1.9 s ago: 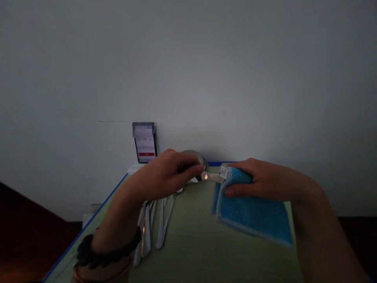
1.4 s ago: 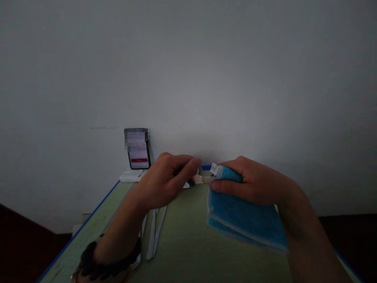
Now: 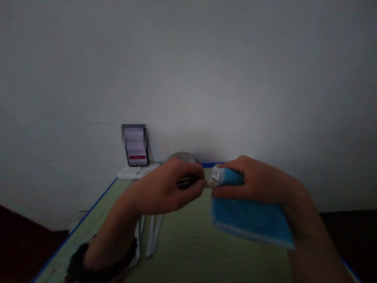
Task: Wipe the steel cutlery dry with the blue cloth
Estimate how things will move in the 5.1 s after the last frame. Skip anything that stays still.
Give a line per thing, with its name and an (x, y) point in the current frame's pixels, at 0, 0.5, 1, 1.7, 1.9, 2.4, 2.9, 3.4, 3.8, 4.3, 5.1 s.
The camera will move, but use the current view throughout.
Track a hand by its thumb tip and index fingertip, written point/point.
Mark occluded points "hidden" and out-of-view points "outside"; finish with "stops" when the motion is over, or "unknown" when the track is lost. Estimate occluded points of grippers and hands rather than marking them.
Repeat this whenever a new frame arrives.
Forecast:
blue cloth: (249, 213) (249, 213) (249, 213) (249, 213) (249, 213) (247, 210) (233, 200) (236, 205) (247, 210) (245, 210) (241, 204)
white-handled fork: (207, 183) (208, 184) (209, 184) (208, 184) (209, 184) (209, 183) (207, 170) (206, 175) (210, 177) (210, 180) (210, 176)
left hand: (202, 184)/(201, 192) (204, 186)/(203, 193) (206, 188)/(203, 193) (204, 186)/(206, 192) (205, 186)/(205, 192) (206, 187)/(205, 195) (199, 173)/(205, 170) (203, 177)/(197, 184) (200, 175)/(200, 180) (198, 177)/(189, 192) (195, 179)/(190, 192)
right hand: (216, 196)/(218, 190) (216, 196)/(217, 189) (218, 197)/(218, 189) (217, 196)/(216, 189) (217, 196)/(215, 188) (218, 196)/(213, 186) (217, 181)/(216, 181) (215, 189)/(217, 187) (217, 186)/(230, 191) (217, 188)/(229, 192) (216, 180)/(227, 187)

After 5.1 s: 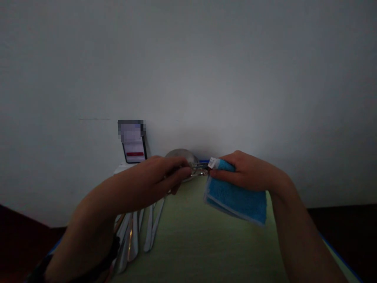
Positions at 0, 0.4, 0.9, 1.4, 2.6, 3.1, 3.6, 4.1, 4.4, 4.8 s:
blue cloth: (236, 197) (235, 200) (229, 195) (224, 197) (221, 194) (236, 238) stops
white-handled fork: (206, 170) (205, 171) (204, 174) (202, 175) (193, 167) (210, 165) (249, 173) (247, 172) (247, 170) (243, 169)
left hand: (192, 172)/(187, 185) (195, 174)/(190, 185) (199, 179)/(193, 189) (204, 180)/(197, 193) (186, 161)/(183, 170) (202, 159)/(199, 165) (227, 179)/(224, 161) (236, 198)/(234, 187) stops
right hand: (212, 174)/(223, 181) (212, 180)/(217, 183) (212, 178)/(221, 183) (208, 181)/(216, 185) (212, 178)/(214, 180) (241, 207)/(229, 188) (256, 179)/(247, 176) (256, 179)/(254, 174) (259, 174)/(255, 171) (255, 175)/(252, 169)

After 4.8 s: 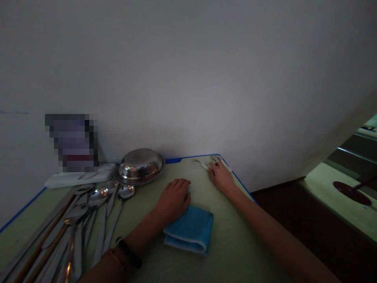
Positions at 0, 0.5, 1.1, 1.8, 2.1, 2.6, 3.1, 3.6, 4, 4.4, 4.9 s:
blue cloth: (190, 229) (190, 229) (190, 229) (190, 229) (190, 229) (190, 229) (160, 229) (158, 228) (158, 229) (158, 224) (158, 224)
white-handled fork: (204, 166) (201, 166) (211, 161) (213, 161) (213, 160) (213, 166) stops
left hand: (189, 193)/(191, 184) (188, 193)/(191, 185) (188, 193)/(191, 186) (188, 194)/(191, 188) (188, 194)/(191, 188) (182, 186)/(183, 187) (95, 213)/(87, 208) (94, 226)/(94, 206) (80, 219)/(69, 217) (76, 230)/(61, 235) (74, 234)/(69, 226)
right hand: (211, 170)/(210, 165) (208, 173)/(205, 170) (218, 166)/(215, 166) (210, 170)/(213, 165) (214, 168)/(214, 167) (207, 177)/(204, 174) (149, 216)/(148, 200) (149, 206)/(149, 198) (148, 206)/(148, 199) (154, 202)/(153, 195) (153, 202)/(153, 196)

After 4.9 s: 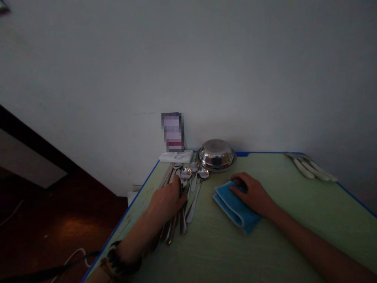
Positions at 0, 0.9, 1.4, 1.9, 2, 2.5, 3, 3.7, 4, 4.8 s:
blue cloth: (236, 208) (236, 208) (244, 201) (277, 173) (281, 169) (282, 178) (253, 188) (273, 181) (267, 180) (262, 170)
round steel spoon: (180, 200) (179, 203) (211, 193) (231, 201) (233, 203) (234, 199) (235, 213) (252, 197) (254, 204) (248, 193)
left hand: (183, 191)/(179, 184) (181, 184)/(172, 191) (218, 172)/(216, 188) (238, 189)/(239, 199) (240, 189)/(242, 200) (240, 187)/(242, 201) (252, 205)/(252, 219) (257, 203)/(255, 219) (259, 209)/(255, 224) (249, 194)/(253, 203)
right hand: (233, 186)/(231, 180) (234, 187)/(231, 181) (246, 202)/(240, 188) unknown

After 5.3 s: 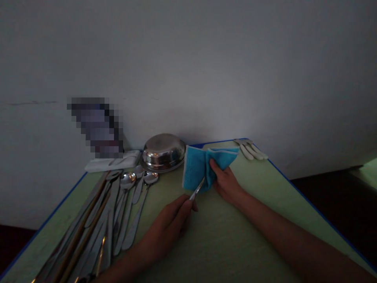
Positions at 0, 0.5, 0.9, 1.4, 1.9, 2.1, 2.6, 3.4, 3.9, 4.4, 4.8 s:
blue cloth: (207, 166) (204, 166) (209, 168) (198, 176) (209, 166) (207, 162) (208, 167) (207, 168) stops
round steel spoon: (193, 197) (191, 198) (192, 198) (195, 203) (198, 206) (195, 201) (187, 197) (183, 203) (185, 206) (189, 209) (193, 209)
left hand: (192, 201)/(196, 212) (191, 201)/(195, 213) (190, 202)/(196, 215) (199, 213)/(197, 230) (200, 218)/(194, 240) (194, 214)/(197, 232) (186, 199)/(186, 220) (175, 209)/(182, 223) (181, 213)/(183, 232) (182, 220)/(182, 237) (197, 216)/(190, 227)
right hand: (211, 159)/(207, 158) (205, 170)/(203, 163) (217, 156)/(212, 158) (204, 170)/(200, 171) (212, 161)/(211, 160) (206, 165)/(208, 160) (210, 161)/(208, 159) (206, 166)/(207, 161) (205, 167)/(205, 162) (205, 168)/(205, 166) (204, 168)/(204, 165)

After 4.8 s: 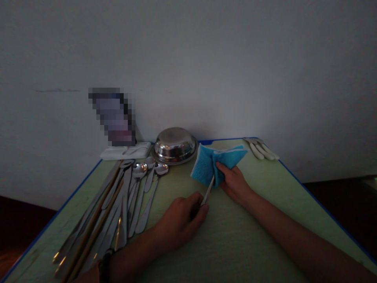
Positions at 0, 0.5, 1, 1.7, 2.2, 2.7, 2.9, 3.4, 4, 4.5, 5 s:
round steel spoon: (204, 200) (202, 194) (200, 191) (200, 190) (198, 184) (201, 192) (202, 192) (199, 190) (196, 185) (199, 188) (201, 192)
left hand: (209, 207)/(202, 217) (205, 199)/(207, 205) (202, 196)/(206, 203) (200, 195)/(204, 203) (199, 192)/(202, 201) (202, 196)/(204, 206) (203, 197)/(205, 207) (200, 194)/(203, 203) (198, 191)/(200, 200) (200, 193)/(203, 202) (203, 198)/(205, 205)
right hand: (216, 162)/(215, 160) (221, 156)/(218, 156) (217, 168)/(217, 164) (217, 162)/(214, 161) (227, 154)/(215, 155) (219, 166)/(217, 159) (217, 162)/(215, 158) (221, 160)/(219, 155) (221, 162)/(223, 156) (231, 151)/(221, 147) (218, 160)/(214, 158)

